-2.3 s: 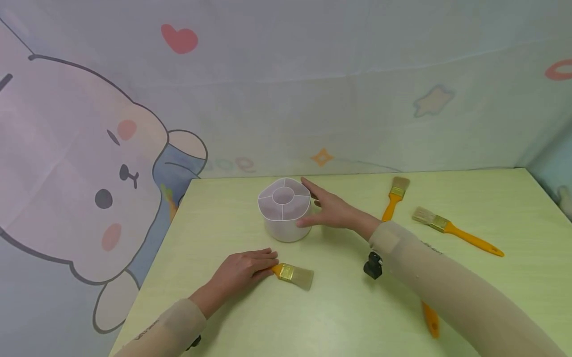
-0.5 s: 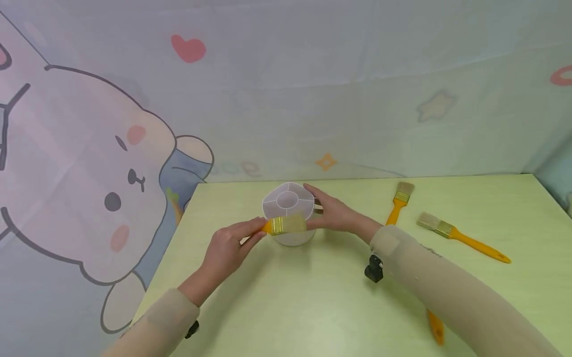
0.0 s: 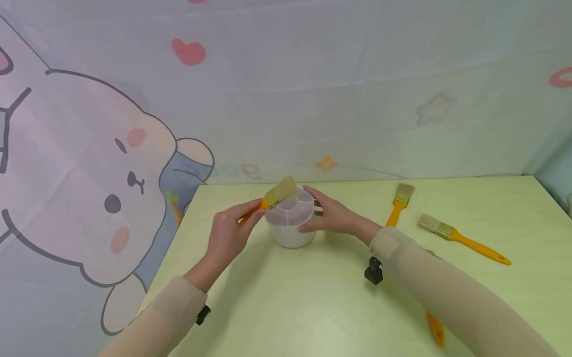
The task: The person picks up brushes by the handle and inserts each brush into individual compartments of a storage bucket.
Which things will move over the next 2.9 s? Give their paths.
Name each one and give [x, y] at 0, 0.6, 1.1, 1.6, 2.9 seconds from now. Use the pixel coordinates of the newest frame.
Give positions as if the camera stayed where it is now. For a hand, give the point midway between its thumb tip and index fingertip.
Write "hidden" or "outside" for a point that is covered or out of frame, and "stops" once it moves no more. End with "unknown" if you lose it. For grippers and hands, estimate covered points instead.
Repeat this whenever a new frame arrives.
orange-handled paintbrush: [265, 204] [260, 183] [262, 180] [262, 185] [263, 197]
left hand: [264, 206] [261, 186] [264, 182] [265, 187] [263, 197]

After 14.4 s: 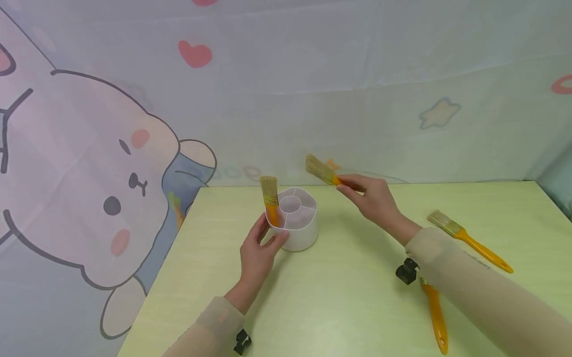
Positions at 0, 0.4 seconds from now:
orange-handled paintbrush: [339, 182] [310, 171]
right hand: [332, 184] [308, 176]

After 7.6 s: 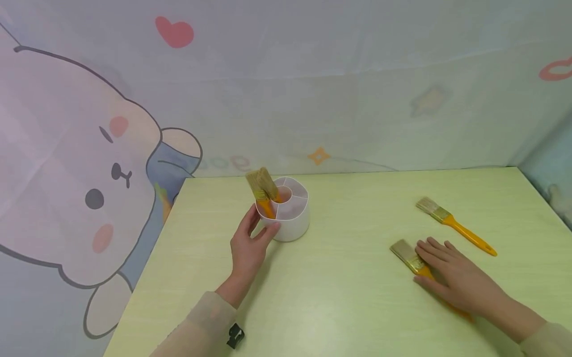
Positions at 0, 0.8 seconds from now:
orange-handled paintbrush: [426, 274] [419, 259]
right hand: [405, 258] [398, 245]

